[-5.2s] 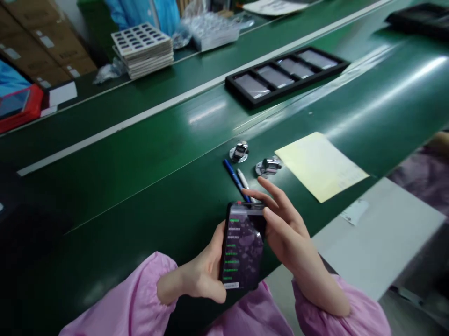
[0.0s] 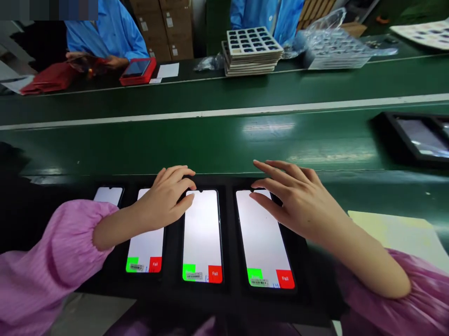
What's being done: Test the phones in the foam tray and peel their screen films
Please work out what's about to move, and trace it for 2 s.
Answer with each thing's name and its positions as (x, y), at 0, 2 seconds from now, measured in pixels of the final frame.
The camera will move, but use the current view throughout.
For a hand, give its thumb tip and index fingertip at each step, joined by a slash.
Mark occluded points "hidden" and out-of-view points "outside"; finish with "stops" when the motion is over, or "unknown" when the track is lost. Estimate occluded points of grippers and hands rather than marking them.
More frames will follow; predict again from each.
left hand: (192, 192)/(194, 194) (230, 191)/(249, 184)

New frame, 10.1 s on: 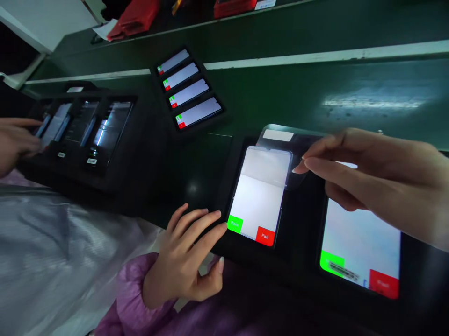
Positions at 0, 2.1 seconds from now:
left hand: (214, 255)/(226, 226) (336, 271)/(380, 234)

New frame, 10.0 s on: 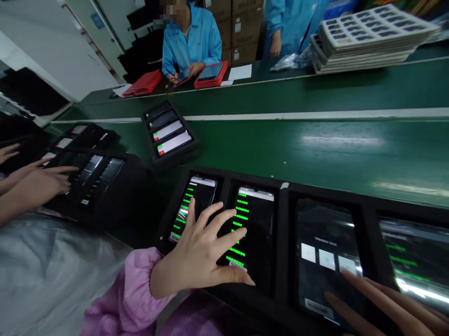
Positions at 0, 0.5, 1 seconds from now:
left hand: (256, 285)/(243, 230) (252, 303)/(238, 237) (248, 315)/(245, 253)

